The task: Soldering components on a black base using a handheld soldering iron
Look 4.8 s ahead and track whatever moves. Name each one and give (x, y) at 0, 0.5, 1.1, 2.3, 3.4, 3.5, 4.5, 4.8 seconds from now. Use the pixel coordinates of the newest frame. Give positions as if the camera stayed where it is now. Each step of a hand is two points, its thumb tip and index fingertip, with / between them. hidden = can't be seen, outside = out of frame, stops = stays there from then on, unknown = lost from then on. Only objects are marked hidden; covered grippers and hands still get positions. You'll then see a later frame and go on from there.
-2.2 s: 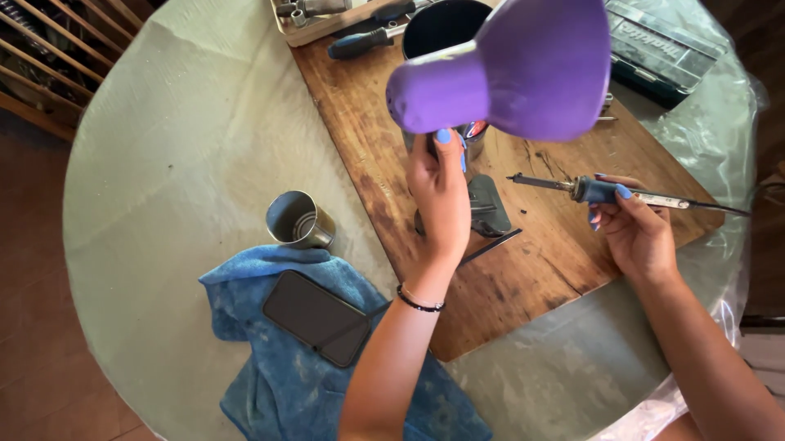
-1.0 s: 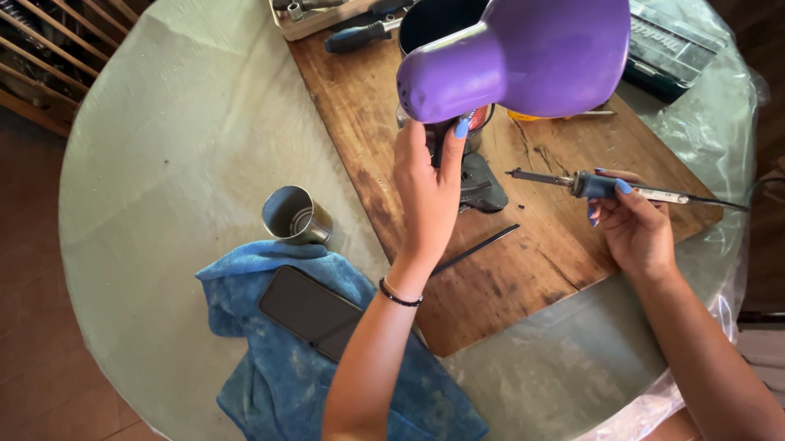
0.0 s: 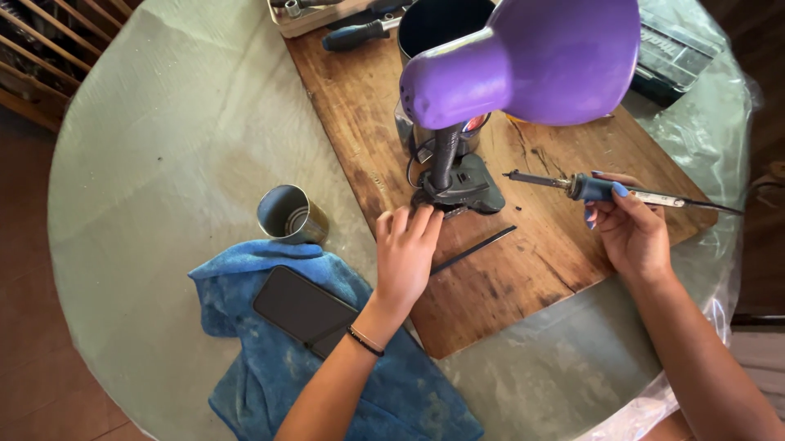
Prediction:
left hand: (428, 222)/(438, 213) (441, 224)/(455, 209) (448, 224)/(456, 203) (447, 223)/(454, 206) (455, 222)/(457, 207) (453, 221)/(467, 199) (454, 213)/(459, 200) (456, 212)/(454, 206)

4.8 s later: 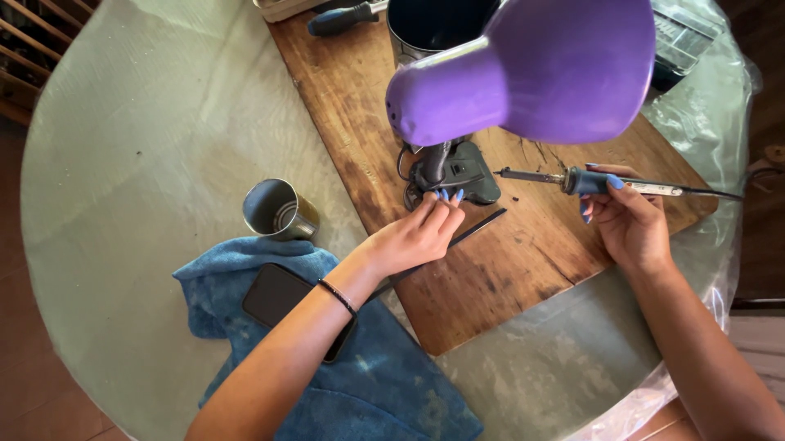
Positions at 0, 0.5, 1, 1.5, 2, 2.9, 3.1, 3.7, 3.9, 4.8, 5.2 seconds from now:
soldering iron with blue handle: (587, 183) (586, 183) (592, 162) (584, 165) (579, 177) (566, 186) (568, 185) (568, 185) (572, 183) (539, 258) (536, 255)
left hand: (452, 206)/(449, 201) (451, 210)/(457, 196) (449, 211)/(463, 193) (450, 209)/(463, 196) (451, 211)/(464, 196) (456, 207)/(454, 204) (457, 209)/(455, 206) (455, 209)/(446, 223) stops
right hand: (612, 183)/(593, 170) (608, 184)/(591, 170) (605, 166)/(603, 165) (579, 163)/(589, 163) (578, 182)/(580, 174) (562, 190)/(578, 175) (563, 189)/(581, 173) (564, 189)/(582, 175) (567, 187)/(586, 173) (517, 265)/(555, 263) (514, 265)/(548, 261)

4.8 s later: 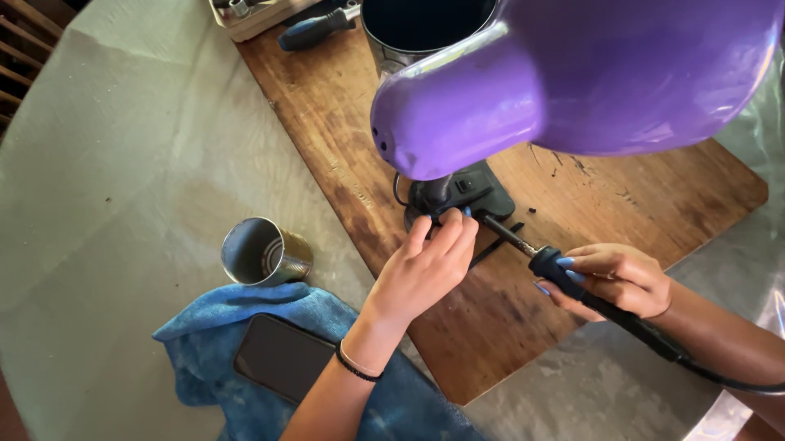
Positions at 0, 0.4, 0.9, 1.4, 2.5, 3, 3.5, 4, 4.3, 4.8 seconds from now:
soldering iron with blue handle: (567, 279) (562, 276) (564, 276) (564, 277) (563, 278) (688, 157) (610, 221) (578, 246) stops
right hand: (541, 289)/(587, 286) (537, 290)/(579, 283) (538, 290)/(580, 283) (541, 289)/(581, 284) (541, 290)/(584, 284) (704, 142)/(731, 161) (607, 216)/(647, 215) (558, 255)/(604, 243) (556, 255)/(598, 246) (557, 257)/(599, 250)

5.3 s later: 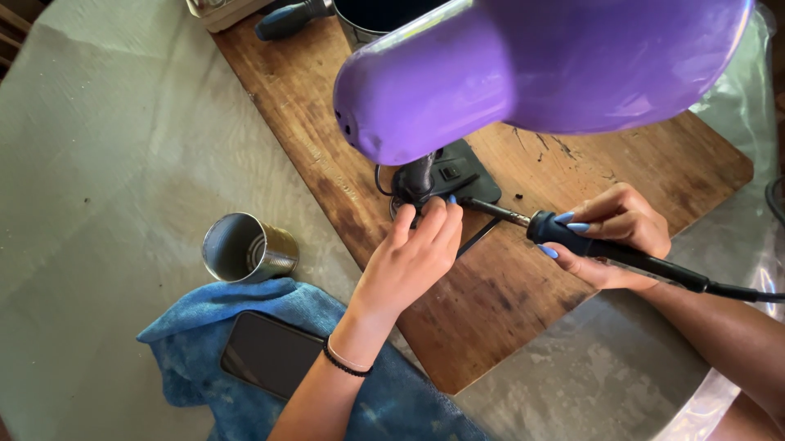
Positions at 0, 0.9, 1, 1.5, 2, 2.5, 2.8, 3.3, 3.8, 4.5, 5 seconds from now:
soldering iron with blue handle: (564, 235) (563, 237) (563, 237) (563, 237) (563, 237) (577, 226) (677, 136) (633, 143) (581, 181) stops
right hand: (544, 244)/(584, 236) (543, 247)/(583, 236) (542, 245)/(582, 236) (543, 246)/(583, 238) (544, 247)/(583, 239) (567, 237)/(599, 242) (682, 114)/(708, 124) (636, 131)/(667, 135) (575, 180)/(600, 165) (568, 185)/(594, 169) (571, 185)/(600, 169)

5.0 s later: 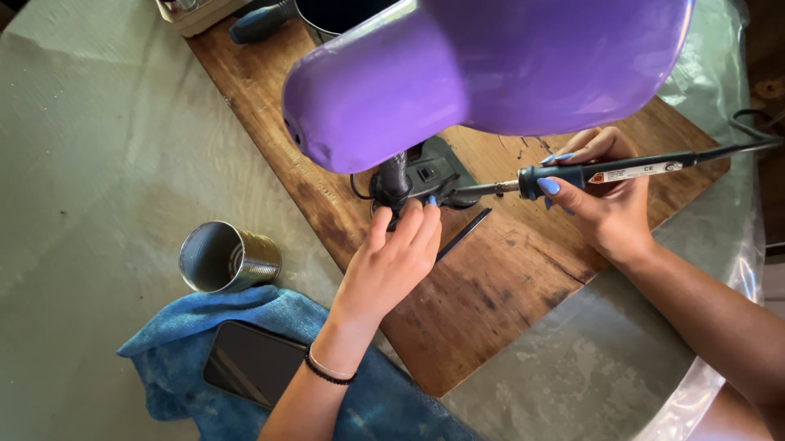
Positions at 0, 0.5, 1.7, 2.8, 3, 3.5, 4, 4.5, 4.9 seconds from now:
right hand: (547, 182)/(575, 165) (544, 186)/(574, 172) (547, 181)/(577, 169) (543, 189)/(576, 173) (544, 186)/(576, 170) (545, 186)/(576, 171) (559, 168)/(592, 161) (541, 192)/(572, 172) (542, 191)/(575, 171)

